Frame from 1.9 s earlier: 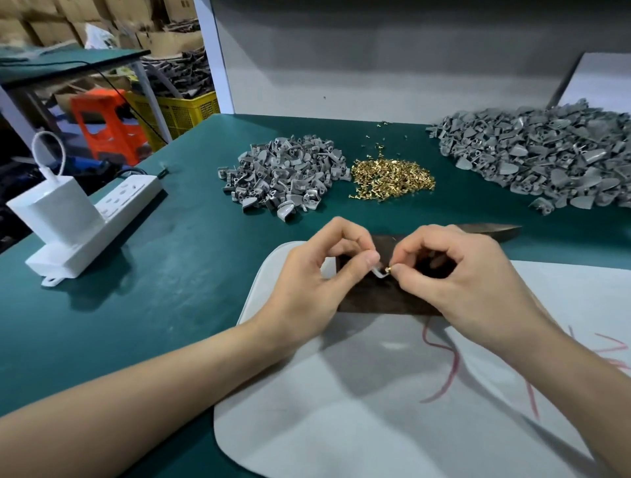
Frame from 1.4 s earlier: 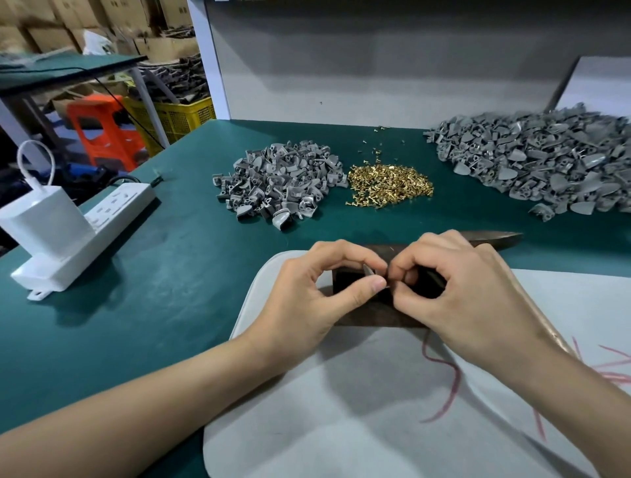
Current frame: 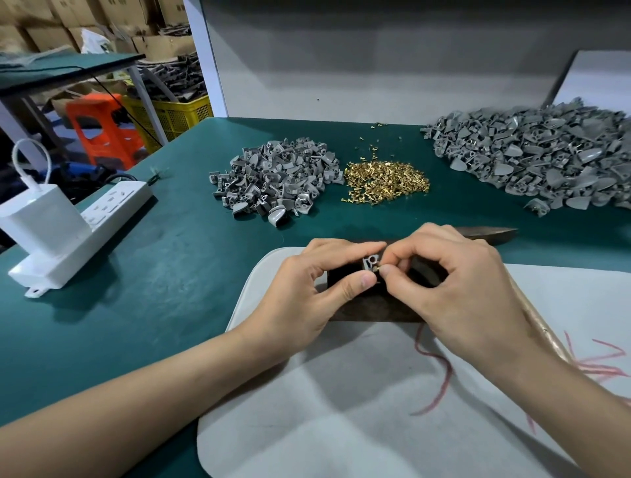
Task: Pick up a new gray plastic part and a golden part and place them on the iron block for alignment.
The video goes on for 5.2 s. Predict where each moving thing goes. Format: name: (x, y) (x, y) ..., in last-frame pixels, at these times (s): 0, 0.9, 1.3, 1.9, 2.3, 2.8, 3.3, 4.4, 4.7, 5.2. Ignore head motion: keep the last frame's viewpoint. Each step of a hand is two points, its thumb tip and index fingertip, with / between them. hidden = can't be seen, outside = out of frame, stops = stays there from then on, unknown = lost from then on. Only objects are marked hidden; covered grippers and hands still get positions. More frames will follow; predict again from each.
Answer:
left hand: (376, 277)/(384, 244) (376, 279)/(384, 239) (381, 284)/(384, 236) stops

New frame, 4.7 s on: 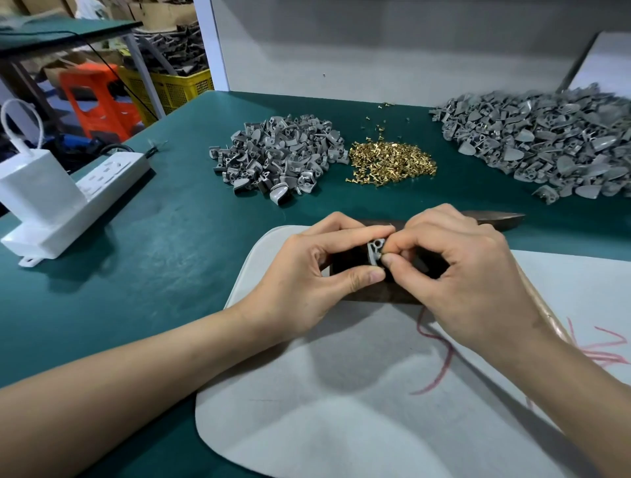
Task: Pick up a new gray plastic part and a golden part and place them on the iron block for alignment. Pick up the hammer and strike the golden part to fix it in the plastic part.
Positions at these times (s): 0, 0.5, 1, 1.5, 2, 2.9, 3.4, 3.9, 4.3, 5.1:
wooden-handled hammer: (544, 313) (544, 313) (544, 313) (554, 336) outside (541, 333) (570, 316) (507, 347) (520, 332) (546, 308)
gray plastic part: (376, 252) (374, 249) (376, 249) (360, 245) (366, 256) (368, 247) stops
small golden pin: hidden (382, 256) (382, 254) (367, 241) (368, 250) (369, 241) stops
left hand: (382, 271)/(388, 216) (382, 266)/(386, 216) (384, 264)/(392, 225) (375, 259)/(369, 236) (355, 249)/(361, 235) (353, 244)/(353, 243) (353, 245)/(354, 246) (352, 245)/(351, 246) (353, 244)/(351, 246) (355, 246)/(352, 254)
right hand: (384, 257)/(386, 262) (385, 256)/(385, 255) (390, 257)/(387, 259) (466, 237)/(500, 229) (527, 246)/(533, 251) (409, 179)/(414, 221) (421, 141)/(429, 197) (385, 203)/(396, 244) (400, 179)/(406, 226) (482, 198)/(438, 203)

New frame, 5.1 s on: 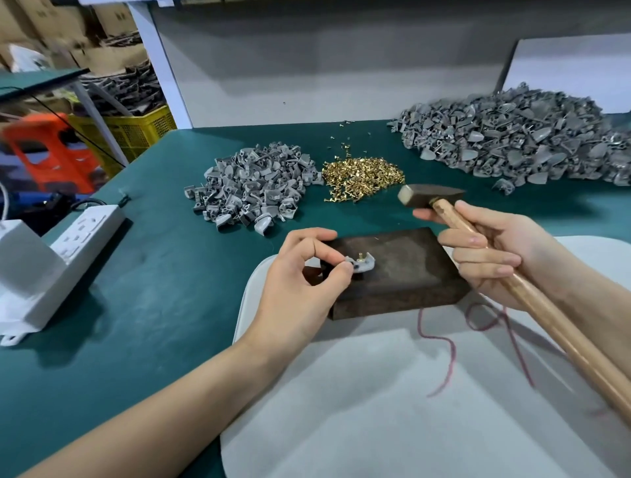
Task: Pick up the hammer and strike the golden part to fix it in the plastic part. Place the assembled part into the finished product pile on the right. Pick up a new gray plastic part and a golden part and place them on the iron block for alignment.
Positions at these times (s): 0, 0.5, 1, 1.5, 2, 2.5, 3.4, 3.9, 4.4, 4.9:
wooden-handled hammer: (527, 294) (520, 302) (505, 299) (495, 298) (500, 293) (493, 291) (521, 291) (559, 346) stops
gray plastic part: (362, 264) (359, 267) (425, 119) hidden hidden hidden hidden hidden hidden hidden
gray plastic part: hidden hidden hidden hidden hidden hidden (285, 214) (430, 185) (414, 241) (420, 255)
small golden pin: hidden hidden hidden hidden hidden hidden hidden hidden (397, 217) (417, 226)
left hand: (349, 265)/(348, 273) (345, 266)/(346, 278) (411, 117)/(419, 130) (356, 174)/(368, 185) (336, 168)/(345, 169) (282, 195)/(286, 204) (276, 227)/(285, 223) (413, 202)/(431, 194) (393, 216)/(394, 200) (414, 224)/(411, 198)
right hand: (453, 204)/(416, 213) (454, 215)/(417, 222) (450, 215)/(440, 226) (443, 214)/(417, 221) (454, 210)/(430, 226) (440, 213)/(421, 224) (471, 227)/(495, 250) (477, 157)/(455, 192) (413, 250)/(412, 246) (414, 233)/(418, 223)

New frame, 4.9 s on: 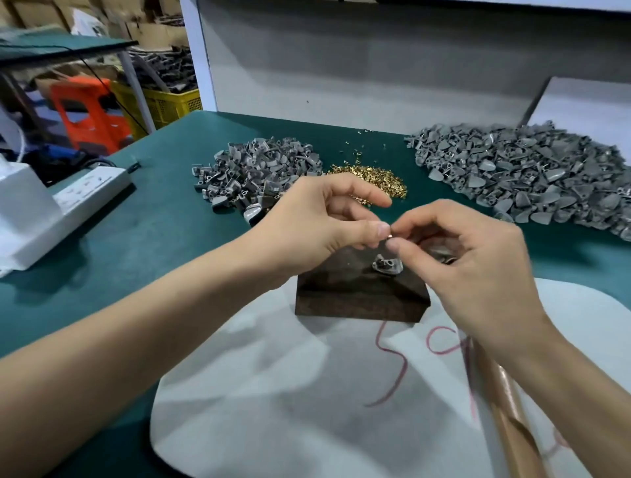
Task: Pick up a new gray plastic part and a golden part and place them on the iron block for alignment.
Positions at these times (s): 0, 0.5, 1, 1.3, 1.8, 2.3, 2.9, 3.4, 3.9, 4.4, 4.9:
small golden pin: (389, 237) (402, 239) (395, 255) hidden hidden hidden (395, 265) stops
left hand: (387, 234)/(389, 208) (399, 236)/(396, 215) (382, 261)/(385, 256) (385, 255)/(385, 254) (392, 250)/(393, 245) (389, 255)/(390, 249) (393, 279)/(388, 255) (393, 285)/(385, 260) stops
right hand: (385, 243)/(389, 234) (400, 241)/(390, 213) (393, 255)/(390, 251) (395, 268)/(388, 251) (400, 255)/(408, 230) (396, 262)/(398, 267) (395, 268)/(390, 269) (391, 264)/(397, 272) (391, 267)/(397, 276) (396, 261)/(398, 272) (390, 266)/(397, 273)

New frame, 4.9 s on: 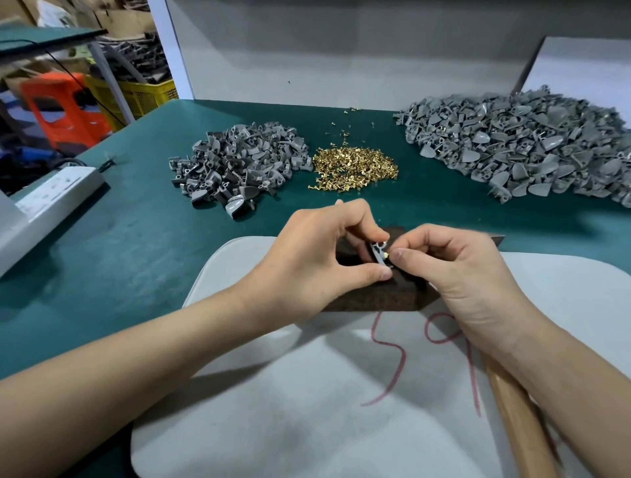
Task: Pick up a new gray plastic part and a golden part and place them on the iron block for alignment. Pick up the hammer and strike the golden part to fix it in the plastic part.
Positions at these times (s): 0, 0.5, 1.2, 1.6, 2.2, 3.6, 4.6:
wooden-handled hammer: (503, 378) (503, 378) (503, 378) (503, 378) (503, 378) (552, 339) (551, 334)
gray plastic part: (379, 253) (379, 253) (380, 254) (379, 255) (378, 254) (373, 243) (370, 242)
small golden pin: (385, 255) (387, 254) (387, 257) (386, 256) (389, 257) (373, 237) (368, 238)
left hand: (386, 274)/(374, 248) (382, 270)/(370, 246) (382, 272)/(369, 245) (383, 275)/(372, 247) (382, 274)/(369, 244) (365, 241)/(358, 242) (363, 240)/(357, 246)
right hand: (382, 253)/(389, 261) (382, 254)/(384, 259) (381, 256)/(387, 263) (379, 256)/(385, 258) (392, 247)/(387, 261) (442, 218)/(441, 220) (418, 169)/(449, 200)

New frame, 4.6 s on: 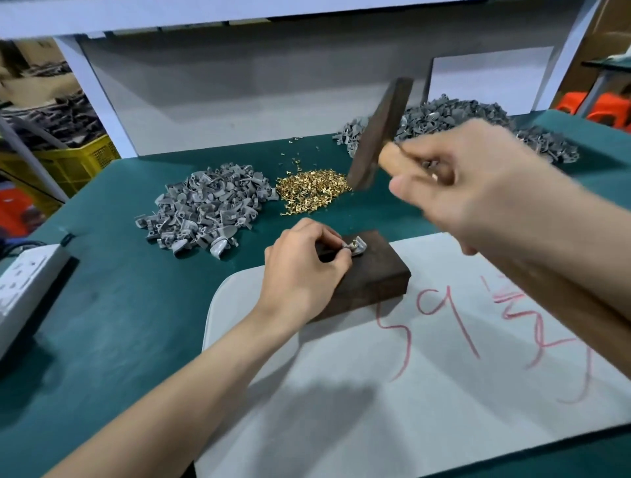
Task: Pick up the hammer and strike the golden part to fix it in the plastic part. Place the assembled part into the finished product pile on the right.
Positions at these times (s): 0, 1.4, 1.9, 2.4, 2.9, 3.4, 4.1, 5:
wooden-handled hammer: (508, 266) (494, 262) (494, 266) (493, 268) (495, 255) (501, 259) (483, 258) (434, 329)
gray plastic part: (356, 246) (366, 254) (365, 257) (318, 224) hidden hidden hidden hidden
small golden pin: (354, 243) (363, 248) (362, 251) (316, 218) hidden hidden hidden hidden
left hand: (349, 247)/(347, 252) (355, 254)/(355, 265) (355, 254)/(357, 264) (312, 227)/(308, 231) (315, 184)/(318, 186) (312, 190)/(316, 193) (240, 221)/(239, 225) (320, 229)/(330, 221)
right hand: (385, 180)/(413, 198) (437, 195)/(402, 198) (437, 198)/(402, 199) (431, 204)/(403, 204) (425, 201)/(408, 200) (428, 204)/(412, 202) (420, 214)/(415, 218) (349, 236)/(333, 223)

